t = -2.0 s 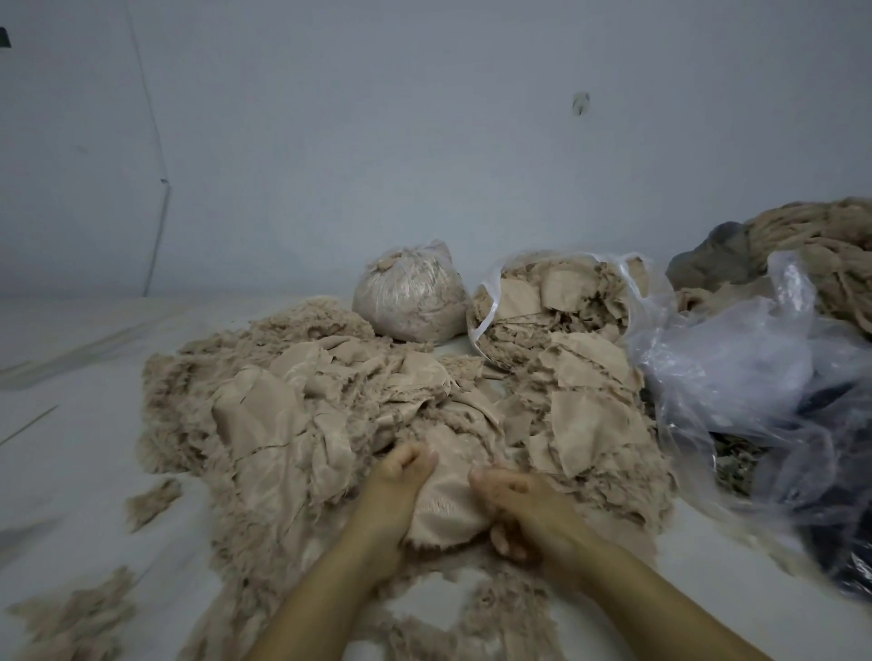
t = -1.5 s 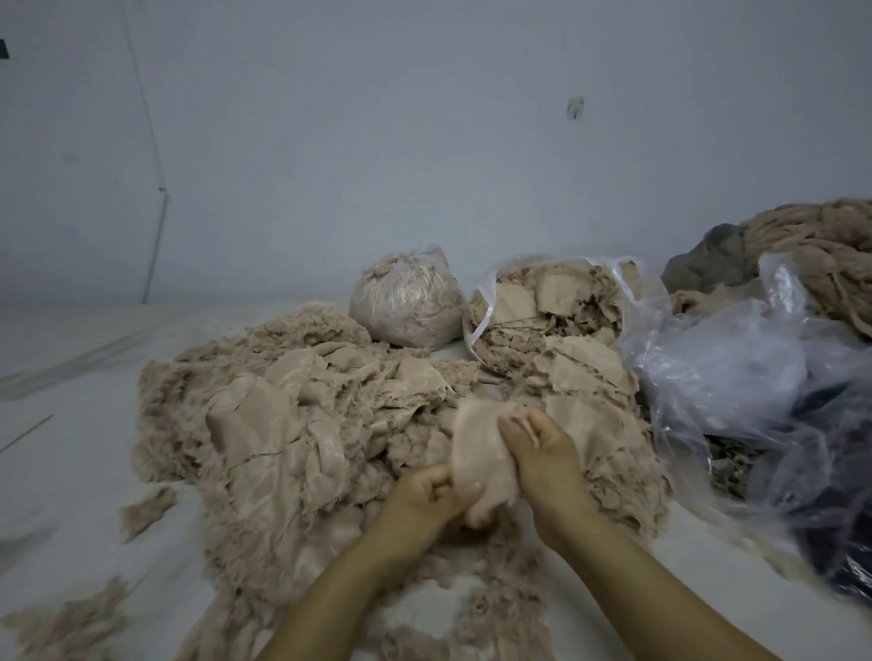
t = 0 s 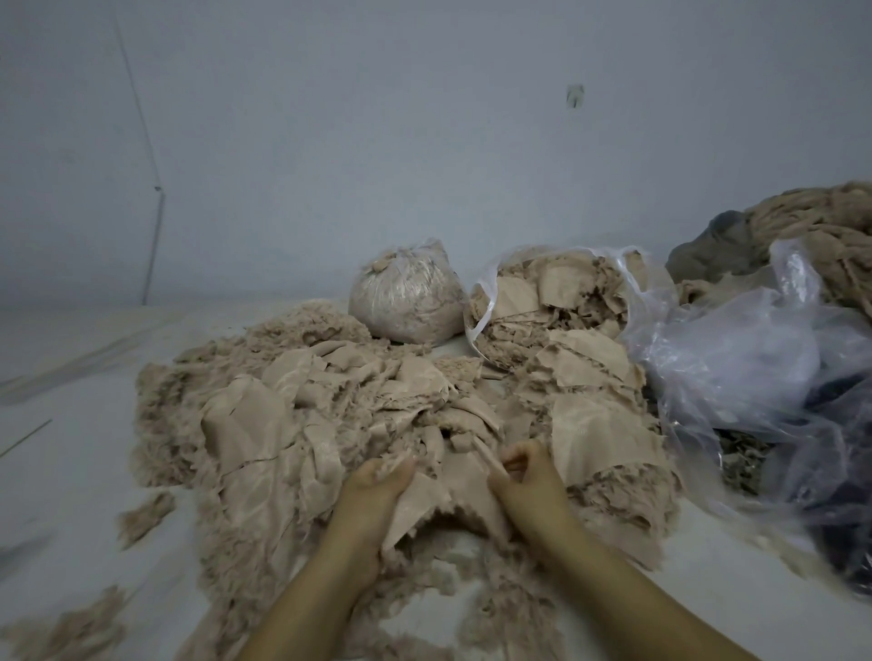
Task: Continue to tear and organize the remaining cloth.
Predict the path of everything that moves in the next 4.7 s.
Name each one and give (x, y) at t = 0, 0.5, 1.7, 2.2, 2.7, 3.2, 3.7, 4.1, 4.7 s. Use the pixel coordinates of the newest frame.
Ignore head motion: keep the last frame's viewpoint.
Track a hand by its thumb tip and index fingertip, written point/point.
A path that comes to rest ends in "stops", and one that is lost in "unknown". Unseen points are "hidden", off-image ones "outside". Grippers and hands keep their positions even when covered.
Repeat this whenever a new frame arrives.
beige cloth scrap: (444, 502) (434, 511) (489, 513) (460, 540) (522, 506) (503, 489) (612, 426) stops
beige cloth scrap: hidden hidden hidden hidden hidden hidden (478, 487) (479, 470) (455, 519)
left hand: (420, 456)/(412, 459) (434, 476)/(421, 458) (480, 463)/(485, 473) (400, 456)/(405, 495) (378, 476)/(393, 515) (455, 453)/(453, 484) (448, 479)/(472, 450) (465, 462)/(468, 416) (412, 515)/(442, 494)
right hand: (489, 463)/(502, 465) (479, 436)/(467, 460) (502, 476)/(490, 493) (488, 472)/(480, 504) (524, 451)/(505, 454) (537, 431)/(529, 461) (469, 459)/(503, 479) (467, 433)/(480, 440) (434, 542)/(465, 492)

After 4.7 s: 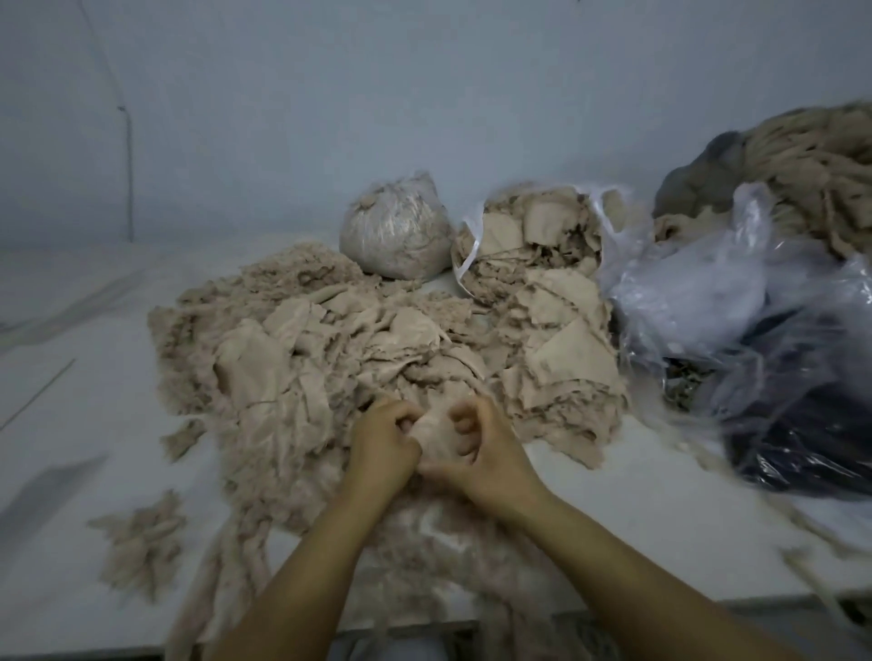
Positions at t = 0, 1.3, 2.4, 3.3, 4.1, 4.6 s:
beige cloth scrap: (437, 436) (451, 431) (482, 421) (543, 352) (552, 361) (552, 361)
beige cloth scrap: hidden hidden hidden hidden (425, 402) (465, 402)
left hand: (403, 434)/(427, 418) (443, 382)/(456, 393) (457, 400)/(459, 401) (440, 388)/(429, 396) (423, 453)/(419, 426) (422, 428)/(438, 435)
right hand: (420, 454)/(445, 416) (447, 411)/(443, 409) (481, 406)/(477, 410) (541, 337)/(572, 322) (433, 392)/(426, 409) (485, 366)/(469, 369)

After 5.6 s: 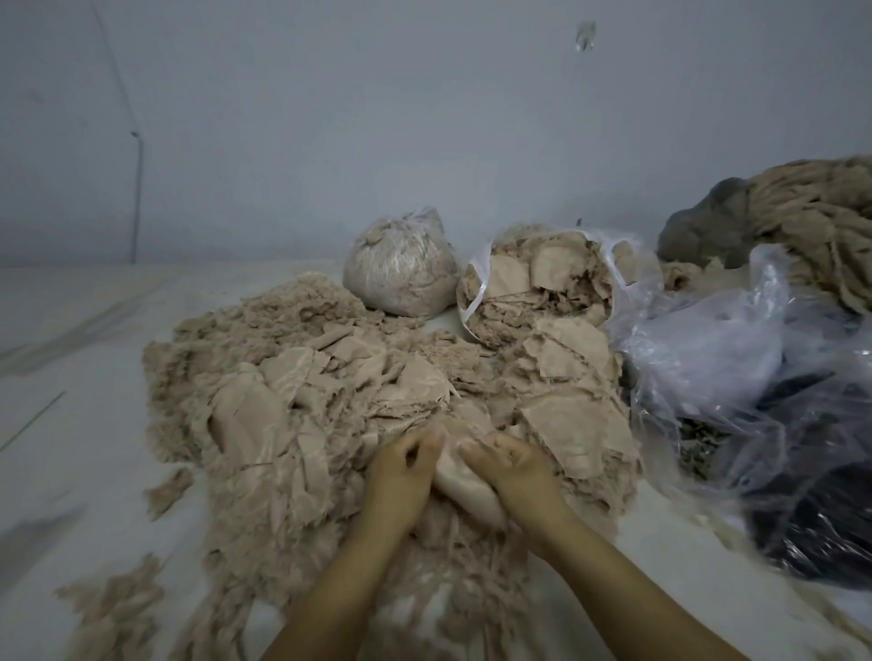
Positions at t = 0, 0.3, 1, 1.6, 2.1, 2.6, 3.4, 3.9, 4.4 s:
beige cloth scrap: (466, 477) (473, 476) (547, 387) (570, 392) stops
beige cloth scrap: hidden hidden hidden (427, 456) (415, 459) (444, 515) (468, 497) (469, 467) (460, 501)
left hand: (437, 429)/(443, 446) (471, 431)/(480, 458) (420, 430)/(416, 466) (438, 451)/(430, 468) (365, 438)/(388, 432) (450, 529)/(454, 551) (389, 439)/(403, 443) (415, 442)/(419, 444) (445, 453)/(463, 457)
right hand: (458, 442)/(473, 463) (479, 418)/(467, 430) (571, 355)/(565, 359) (431, 482)/(426, 473) (442, 471)/(464, 459) (443, 463)/(434, 468) (477, 468)/(480, 471) (467, 479)/(501, 458) (492, 425)/(479, 447)

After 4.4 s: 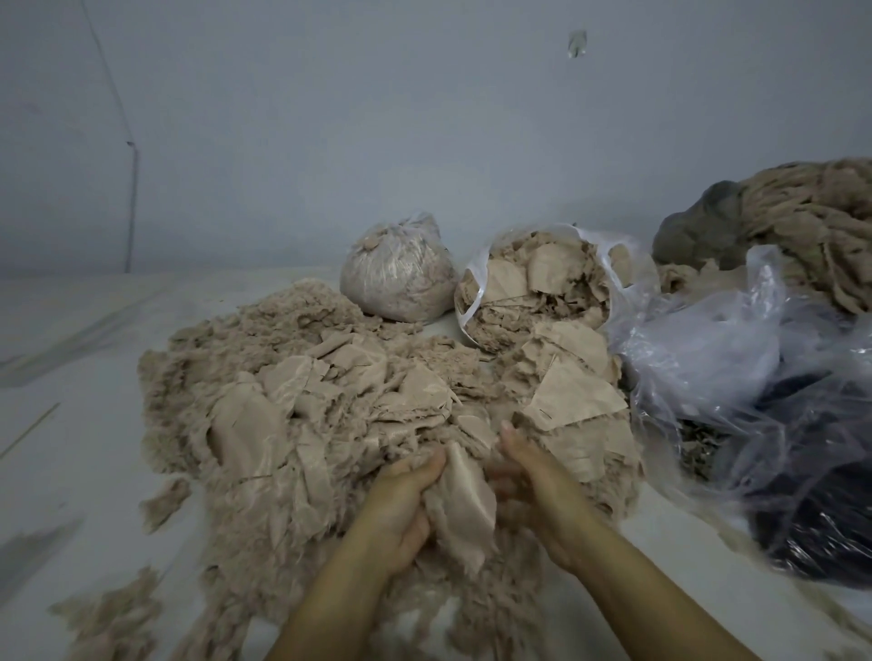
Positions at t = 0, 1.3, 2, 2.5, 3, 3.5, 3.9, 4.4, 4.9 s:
beige cloth scrap: (463, 507) (542, 398) stops
beige cloth scrap: hidden hidden (458, 475) (476, 470) (478, 486) (463, 502) (467, 520) (477, 513) (454, 546)
left hand: (447, 459)/(465, 462) (423, 472)/(427, 495) (434, 474)/(450, 471) (437, 486)/(437, 504) (441, 436)/(450, 453) (451, 456)/(459, 468) (449, 434)/(459, 463) (478, 498)/(473, 498) (463, 469)/(461, 495)
right hand: (494, 429)/(481, 452) (570, 371)/(590, 364) (471, 483)/(473, 490) (491, 448)/(481, 455) (487, 461)/(480, 481) (474, 471)/(477, 489) (487, 461)/(483, 477) (468, 469)/(474, 490) (468, 470)/(458, 482)

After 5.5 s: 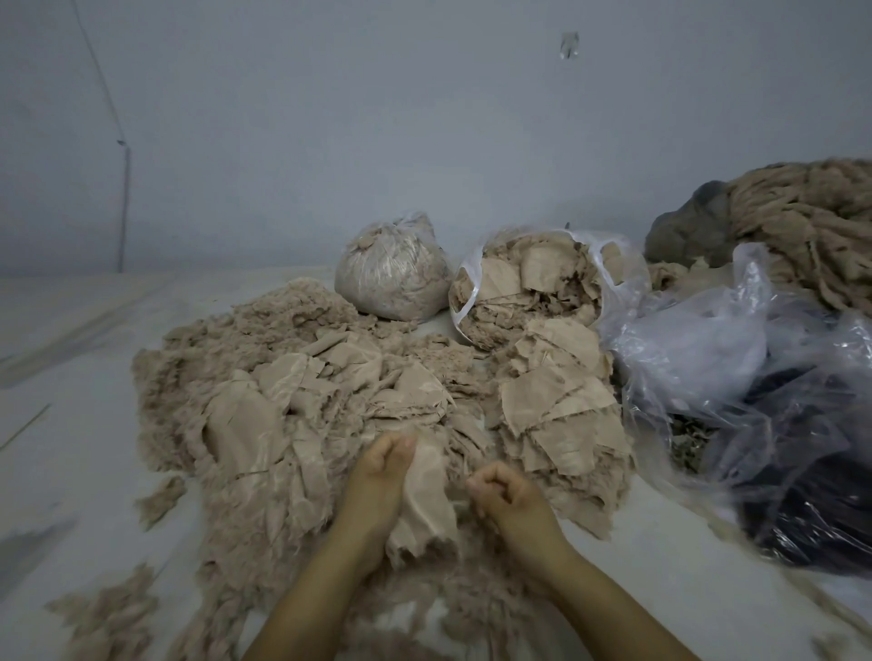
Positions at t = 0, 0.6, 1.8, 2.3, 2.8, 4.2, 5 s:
beige cloth scrap: (424, 502) (408, 471) (476, 441) (532, 380) (532, 380) (532, 380) hidden
beige cloth scrap: hidden hidden hidden (453, 455) (453, 477) (519, 450) (557, 357)
left hand: (413, 433)/(425, 459) (395, 403)/(408, 426) (422, 428)/(424, 457) (441, 448)/(445, 424) (437, 472)/(424, 495) (469, 465)/(472, 453) (464, 507)/(447, 441)
right hand: (463, 482)/(469, 497) (461, 508)/(455, 533) (497, 394)/(501, 421) (456, 451)/(474, 426) (449, 505)/(457, 523) (513, 424)/(516, 404) (450, 478)/(464, 464)

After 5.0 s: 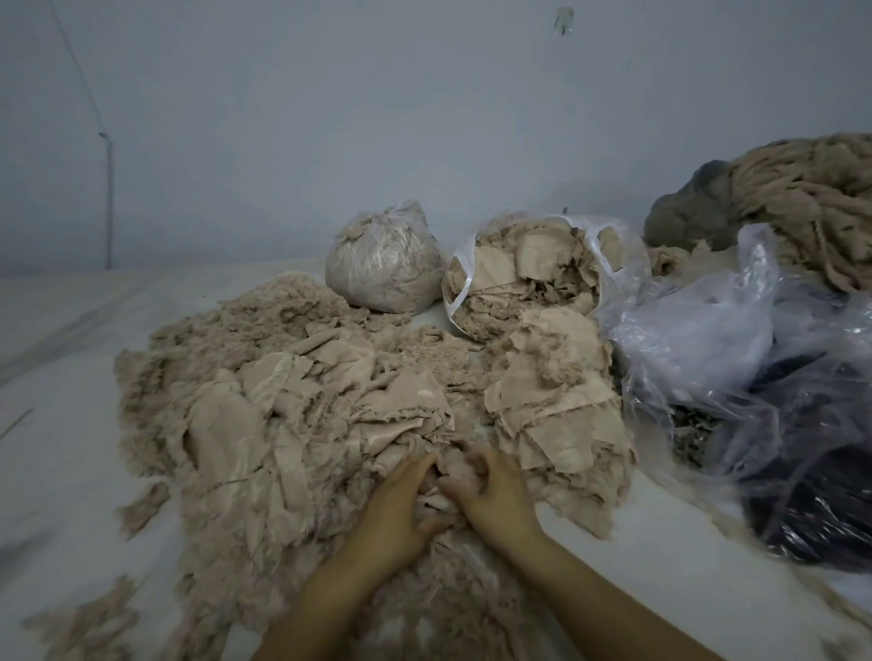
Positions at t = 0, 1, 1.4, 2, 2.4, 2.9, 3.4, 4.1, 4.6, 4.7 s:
beige cloth scrap: (455, 480) (471, 456) (487, 470) (457, 466) (452, 483) (457, 476) (474, 472) (542, 355) stops
beige cloth scrap: hidden hidden hidden hidden hidden hidden hidden (441, 481) (462, 504) (465, 511)
left hand: (457, 508)/(439, 440) (420, 447)/(439, 434) (451, 457)/(455, 484) (438, 437)/(457, 436) (453, 423)/(458, 437) (431, 415)/(446, 440) (451, 434)/(454, 464) (442, 495)/(440, 433) (423, 474)/(447, 427) (439, 473)/(465, 430)
right hand: (443, 478)/(458, 463) (488, 448)/(475, 454) (510, 427)/(500, 447) (473, 436)/(472, 445) (458, 463)/(457, 461) (470, 442)/(449, 457) (505, 437)/(500, 455) (431, 490)/(435, 483) (466, 466)/(449, 467) (455, 488)/(445, 489)

